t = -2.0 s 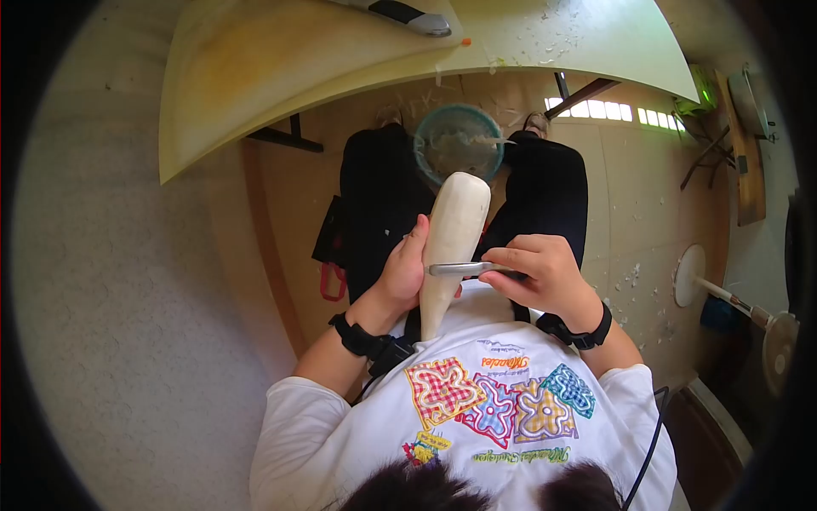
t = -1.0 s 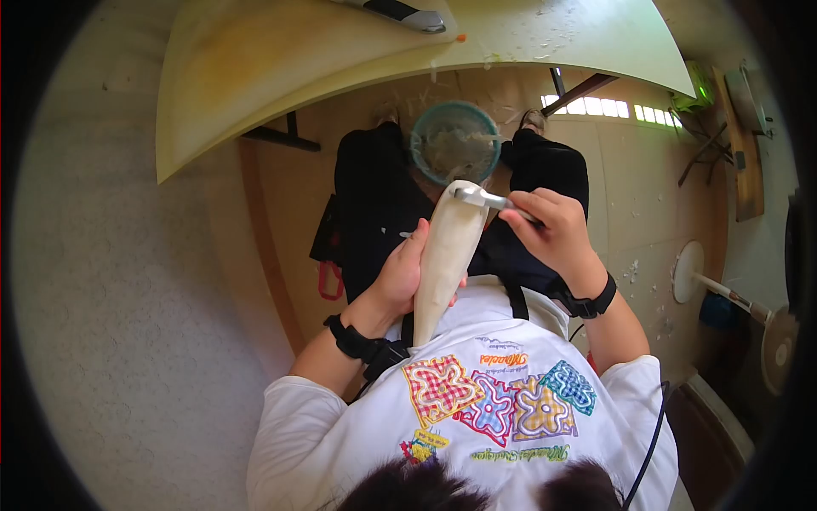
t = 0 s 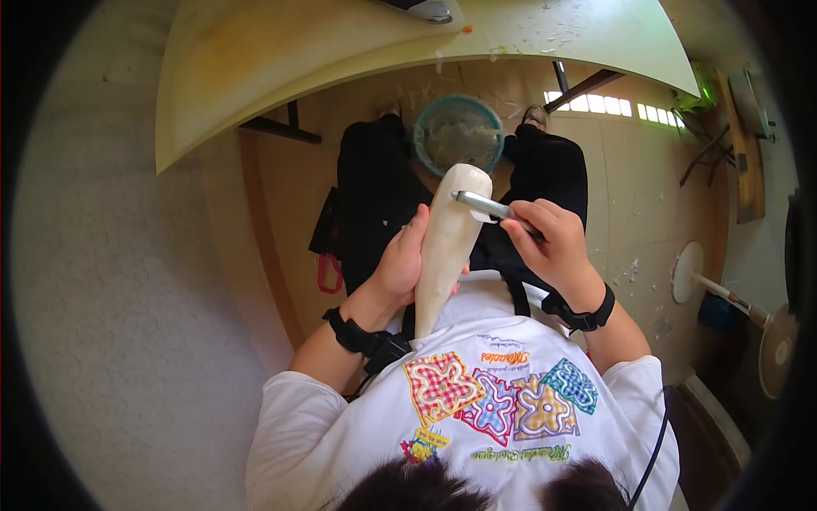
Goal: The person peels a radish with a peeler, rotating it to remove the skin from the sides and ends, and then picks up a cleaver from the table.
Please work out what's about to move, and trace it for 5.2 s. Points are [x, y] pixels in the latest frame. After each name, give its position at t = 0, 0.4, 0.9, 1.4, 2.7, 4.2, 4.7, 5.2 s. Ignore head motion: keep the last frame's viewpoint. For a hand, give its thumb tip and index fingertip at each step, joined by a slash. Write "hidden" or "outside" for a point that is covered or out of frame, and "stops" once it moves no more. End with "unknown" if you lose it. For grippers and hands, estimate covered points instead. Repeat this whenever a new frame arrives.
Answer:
white daikon radish: [451, 240] [449, 231] [449, 233] [449, 229] [451, 230] [458, 228] [447, 220] [437, 192]
metal vegetable peeler: [497, 211] [483, 221] [524, 193] [493, 221] [482, 231] [558, 167] [541, 154] [470, 193]
left hand: [417, 201]/[467, 224] [453, 230]/[455, 202] [462, 258]/[458, 203] [460, 249]/[459, 199] [467, 269]/[465, 198] [476, 272]/[466, 195] [422, 200]/[457, 182] [394, 167]/[443, 157]
right hand: [505, 224]/[512, 213] [494, 236]/[502, 218] [529, 214]/[536, 203] [503, 239]/[508, 223] [495, 243]/[500, 226] [543, 192]/[548, 195] [517, 188]/[515, 182] [458, 242]/[466, 223]

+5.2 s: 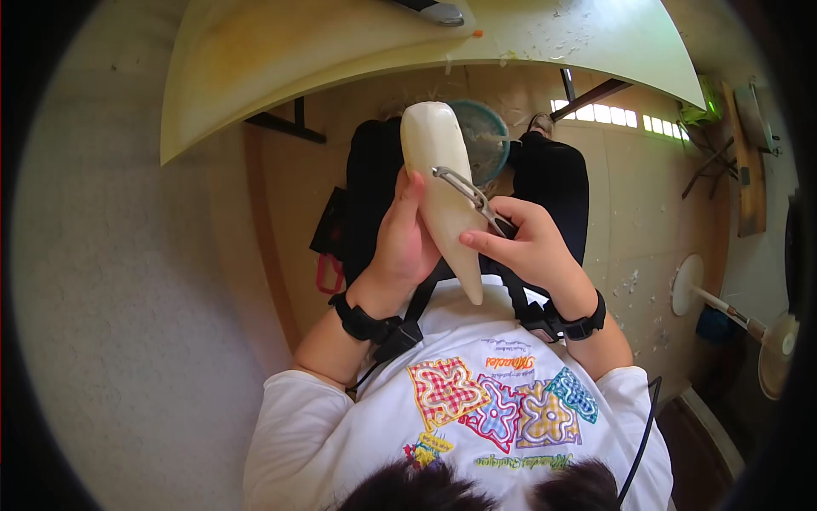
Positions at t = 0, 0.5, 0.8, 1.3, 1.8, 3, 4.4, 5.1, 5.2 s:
white daikon radish: [443, 195] [438, 199] [451, 209] [453, 209] [453, 222] [439, 228] [475, 219] [475, 221] [487, 232]
metal vegetable peeler: [475, 198] [523, 167] [480, 248] [466, 268] [483, 234] [571, 148] [504, 230] [540, 186] [547, 177]
left hand: [401, 169]/[450, 161] [391, 167]/[449, 155] [406, 170]/[467, 172] [408, 176]/[462, 181] [410, 186]/[456, 185] [399, 192]/[454, 202] [483, 256]/[467, 161] [479, 263]/[466, 167] [483, 275]/[474, 174]
right hand: [462, 245]/[470, 227] [515, 189]/[532, 163] [496, 257]/[500, 230] [487, 275]/[490, 254] [501, 241]/[510, 225] [574, 157]/[561, 156] [516, 245]/[516, 220] [540, 205]/[543, 187] [552, 189]/[554, 178]

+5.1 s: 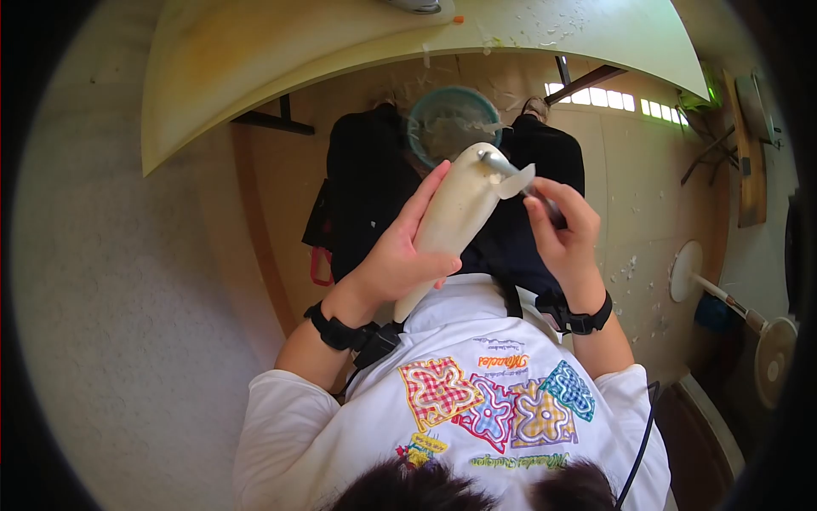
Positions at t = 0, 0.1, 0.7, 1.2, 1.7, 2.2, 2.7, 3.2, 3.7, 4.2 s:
white daikon radish: [452, 224] [465, 235] [451, 216] [441, 216] [448, 221] [444, 229] [445, 234] [445, 238] [452, 245] [453, 232]
metal vegetable peeler: [522, 184] [531, 174] [558, 170] [461, 256] [473, 247] [496, 218] [515, 199] [513, 209] [538, 172] [551, 168]
left hand: [456, 267]/[443, 166] [460, 280]/[451, 174] [454, 256]/[448, 175] [448, 265]/[438, 171] [450, 271]/[440, 174] [447, 279]/[440, 183] [448, 286]/[447, 188] [451, 268]/[444, 200] [449, 280]/[445, 198] [454, 276]/[450, 192]
right hand: [522, 204]/[526, 185] [537, 187]/[539, 174] [558, 200]/[549, 191] [489, 271]/[478, 253] [497, 258]/[493, 247] [513, 235]/[513, 220] [531, 218]/[534, 201] [525, 228]/[526, 209] [544, 189]/[547, 177] [516, 218]/[528, 179]

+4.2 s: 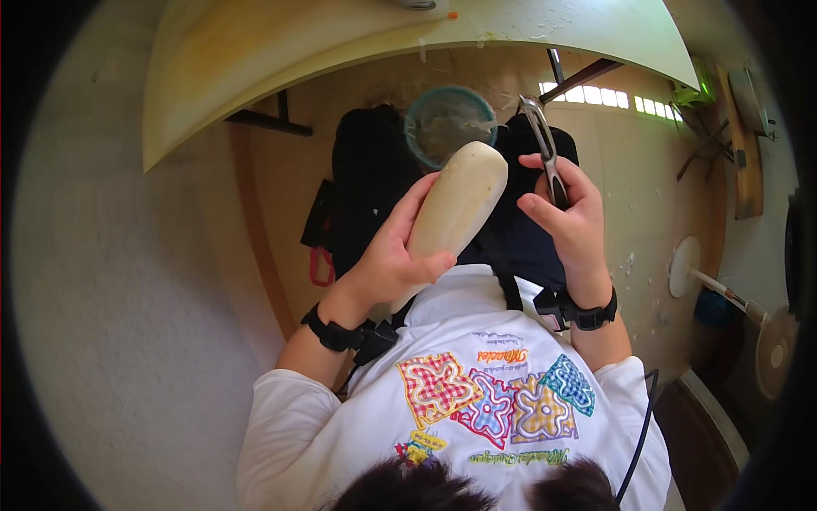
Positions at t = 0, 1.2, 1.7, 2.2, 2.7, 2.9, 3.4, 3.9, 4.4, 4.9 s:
white daikon radish: [451, 217] [427, 222] [415, 194] [433, 200] [442, 216] [441, 214] [445, 222] [444, 224] [423, 196] [434, 204]
metal vegetable peeler: [546, 151] [551, 86] [506, 192] [468, 221] [480, 202] [477, 203] [505, 174] [524, 135] [516, 164] [508, 173]
left hand: [453, 259]/[447, 179] [379, 200]/[424, 170] [380, 167]/[420, 149] [384, 158]/[428, 138] [400, 171]/[471, 197] [401, 173]/[467, 194] [408, 186]/[450, 160] [407, 199]/[448, 163] [414, 214]/[447, 170] [408, 227]/[461, 193]
right hand: [513, 200]/[524, 163] [529, 113]/[531, 104] [521, 204]/[508, 188] [479, 240]/[482, 209] [484, 217]/[493, 197] [482, 218]/[490, 197] [504, 195]/[514, 177] [530, 158]/[532, 155] [524, 191]/[520, 183] [513, 196]/[513, 183]

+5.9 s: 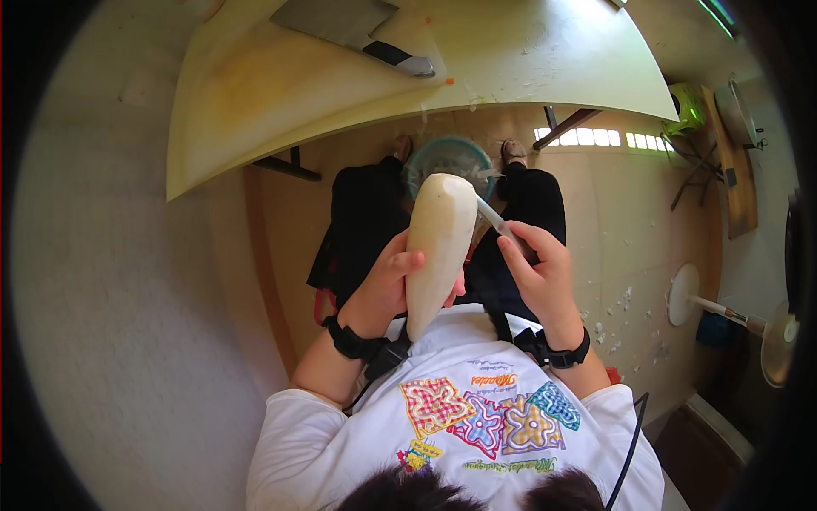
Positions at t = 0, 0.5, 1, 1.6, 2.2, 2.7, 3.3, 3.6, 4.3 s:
white daikon radish: [438, 249] [440, 246] [445, 244] [447, 254] [452, 272] [441, 251] [443, 253] [446, 256] [443, 266]
metal vegetable peeler: [500, 226] [503, 221] [524, 235] [488, 250] [509, 216] [523, 200] [481, 260] [490, 253] [507, 226]
left hand: [414, 254]/[461, 239] [414, 245]/[468, 232] [435, 234]/[471, 219] [453, 278]/[466, 209] [462, 303]/[477, 231] [449, 277]/[461, 205] [445, 278]/[460, 217] [447, 284]/[466, 223] [443, 293]/[465, 231]
right hand: [502, 243]/[507, 228] [505, 242]/[511, 225] [529, 258]/[533, 242] [497, 265]/[501, 245] [517, 233]/[525, 222] [531, 222]/[527, 219] [496, 273]/[499, 251] [502, 265]/[507, 244] [512, 246]/[518, 232]

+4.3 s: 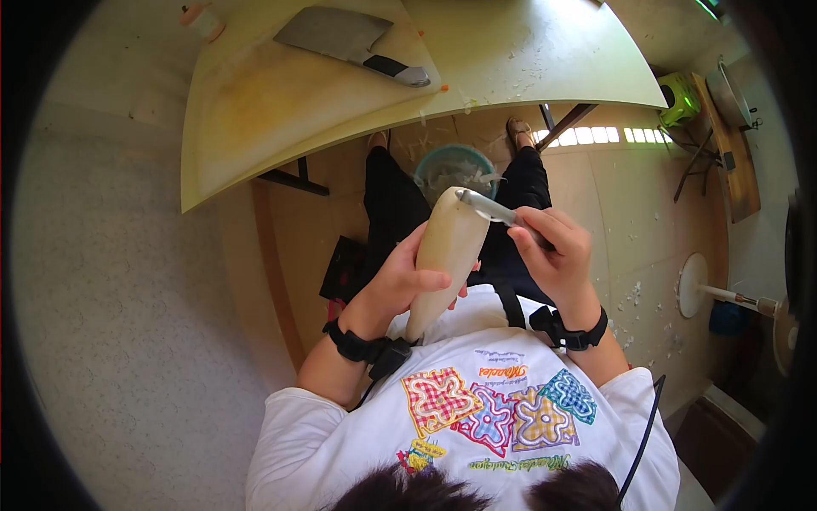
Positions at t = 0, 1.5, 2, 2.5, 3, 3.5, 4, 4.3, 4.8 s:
white daikon radish: [447, 255] [450, 265] [424, 244] [434, 235] [413, 239] [427, 232] [441, 237] stops
metal vegetable peeler: [503, 215] [507, 275] [544, 235] [509, 191] [506, 187] [507, 203] [477, 260] [476, 268] [475, 257]
left hand: [448, 278]/[465, 224] [452, 316]/[468, 223] [437, 295]/[443, 207] [454, 274]/[440, 204] [367, 204]/[434, 195] [394, 202]/[432, 195] [398, 198]/[458, 198] [399, 200]/[463, 203] [403, 202]/[465, 213]
right hand: [509, 233]/[514, 219] [508, 285]/[525, 255] [514, 258]/[523, 238] [476, 226]/[484, 225] [498, 217]/[505, 204] [509, 231]/[504, 202] [486, 275]/[490, 248] stops

